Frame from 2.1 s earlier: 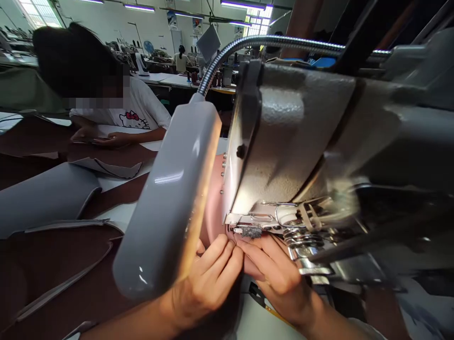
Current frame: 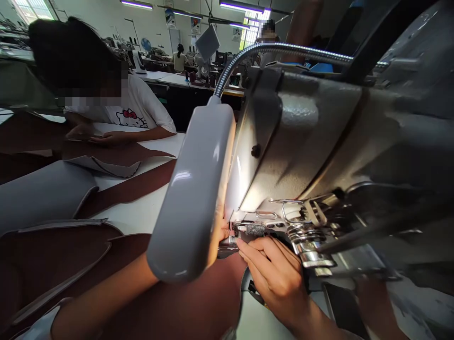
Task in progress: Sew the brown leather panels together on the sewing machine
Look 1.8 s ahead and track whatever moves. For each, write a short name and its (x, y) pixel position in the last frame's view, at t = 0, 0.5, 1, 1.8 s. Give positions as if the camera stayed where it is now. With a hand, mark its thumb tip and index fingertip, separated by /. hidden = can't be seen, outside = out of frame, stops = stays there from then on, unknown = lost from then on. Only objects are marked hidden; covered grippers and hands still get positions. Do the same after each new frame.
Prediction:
brown leather panel: (192, 304) (192, 304) (192, 304) (155, 283)
right hand: (252, 252)/(236, 242) (258, 274)/(252, 271) (257, 276)/(249, 273) (230, 317)/(225, 323)

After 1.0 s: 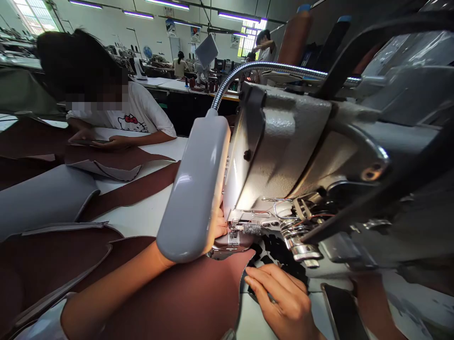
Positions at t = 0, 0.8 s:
brown leather panel: (186, 297) (156, 283)
left hand: (217, 228)/(227, 232) (240, 320)/(243, 312)
right hand: (255, 276)/(248, 273) (230, 319)/(224, 325)

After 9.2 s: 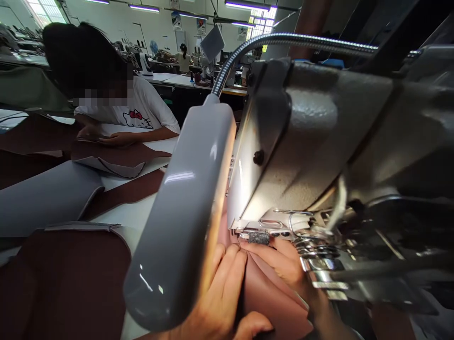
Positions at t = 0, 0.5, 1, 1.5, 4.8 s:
brown leather panel: (252, 283) (234, 273) (230, 267) (224, 247) (171, 224)
left hand: (269, 316)/(248, 264) (242, 297)/(247, 267) (223, 276)/(236, 259) (213, 271)/(238, 252) (212, 272)/(227, 278)

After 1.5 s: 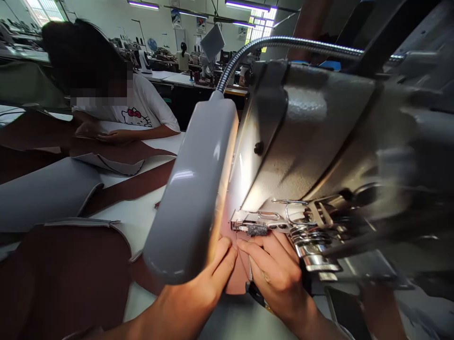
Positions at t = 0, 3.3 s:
brown leather panel: (223, 241) (172, 218)
left hand: (212, 264)/(237, 246) (212, 264)/(226, 269)
right hand: (256, 245)/(239, 245) (264, 274)/(259, 272)

